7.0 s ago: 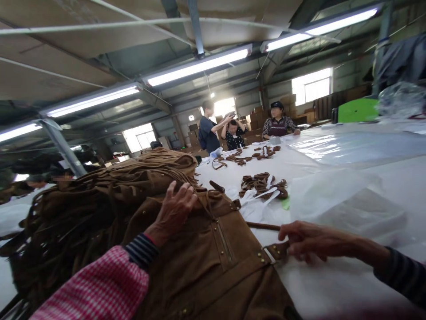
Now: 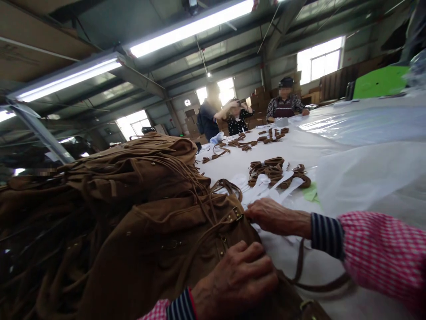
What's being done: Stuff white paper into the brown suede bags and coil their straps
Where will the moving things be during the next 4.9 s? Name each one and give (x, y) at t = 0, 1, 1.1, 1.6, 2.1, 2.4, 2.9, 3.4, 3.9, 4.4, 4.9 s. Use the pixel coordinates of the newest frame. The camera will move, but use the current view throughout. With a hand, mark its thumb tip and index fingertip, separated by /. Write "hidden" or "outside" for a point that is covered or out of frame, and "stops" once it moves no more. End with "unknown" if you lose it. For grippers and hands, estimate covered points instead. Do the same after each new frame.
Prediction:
brown suede bag: (196, 267) (221, 295) (218, 301) outside outside outside (185, 318) (202, 290) (203, 268) (198, 261) (193, 274)
left hand: (278, 285)/(271, 282) (266, 268)/(264, 261) (293, 302)/(271, 275) (215, 311)/outside outside/(224, 317) (223, 303)/(205, 307) (207, 274)/(203, 280) (209, 265)/(220, 256) (217, 257)/(227, 257) (209, 269)/(222, 253) unknown
right hand: (256, 216)/(253, 221) (257, 254)/(244, 246) (259, 257)/(249, 253) (272, 258)/(261, 266) (234, 252)/(234, 249) (224, 245)/(221, 243) (231, 265)/(235, 274) (228, 270)/(233, 271) (256, 244)/(257, 251) (312, 196)/(312, 202) (313, 195)/(309, 201)

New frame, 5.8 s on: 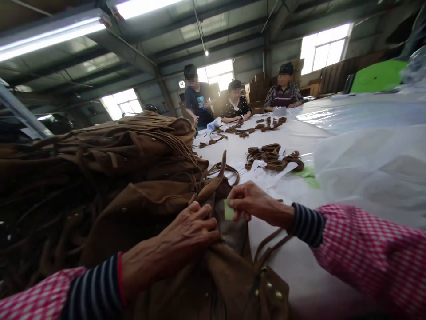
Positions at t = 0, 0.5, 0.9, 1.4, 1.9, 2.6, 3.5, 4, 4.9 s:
brown suede bag: (183, 267) (184, 266) (179, 268) (181, 272) (189, 243) (185, 232) (188, 239) (191, 238) (197, 228)
coiled brown strap with white paper wrap: hidden hidden hidden hidden hidden hidden (232, 148) (263, 191) (263, 191)
left hand: (211, 243)/(216, 244) (213, 236)/(210, 239) (211, 250)/(215, 252) (208, 262)/(218, 249) (212, 204)/(216, 204) (213, 210)/(215, 212) (215, 210)/(217, 212) stops
right hand: (231, 205)/(231, 207) (220, 223)/(220, 224) (218, 225)/(218, 226) (227, 247)/(228, 244) (216, 211)/(215, 208) (225, 213)/(222, 214) (244, 152)/(243, 150) (295, 180)/(291, 180) (329, 202)/(338, 213)

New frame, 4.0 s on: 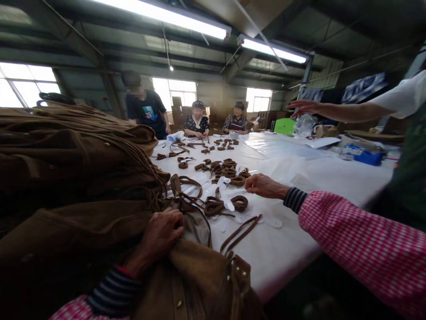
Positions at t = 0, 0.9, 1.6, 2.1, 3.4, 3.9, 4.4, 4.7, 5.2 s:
brown suede bag: (146, 271) (155, 256) (160, 251) (151, 272) (141, 261) (141, 262) stops
right hand: (249, 193)/(246, 193) (271, 207)/(276, 214) (259, 204)/(259, 205) (261, 194)/(262, 199) (214, 182)/(214, 186) (216, 189)/(216, 190) (211, 186)/(212, 187) (222, 184)/(223, 185) (223, 183)/(223, 187)

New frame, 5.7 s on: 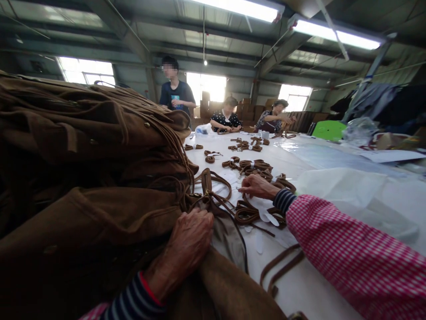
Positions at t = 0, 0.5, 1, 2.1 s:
brown suede bag: (163, 267) (161, 295) (160, 303) (160, 303)
coiled brown strap with white paper wrap: (258, 213) (263, 240) (262, 235) (262, 239)
right hand: (241, 190)/(244, 194) (238, 216)/(245, 221) (224, 235)/(228, 239) (226, 234)/(227, 240)

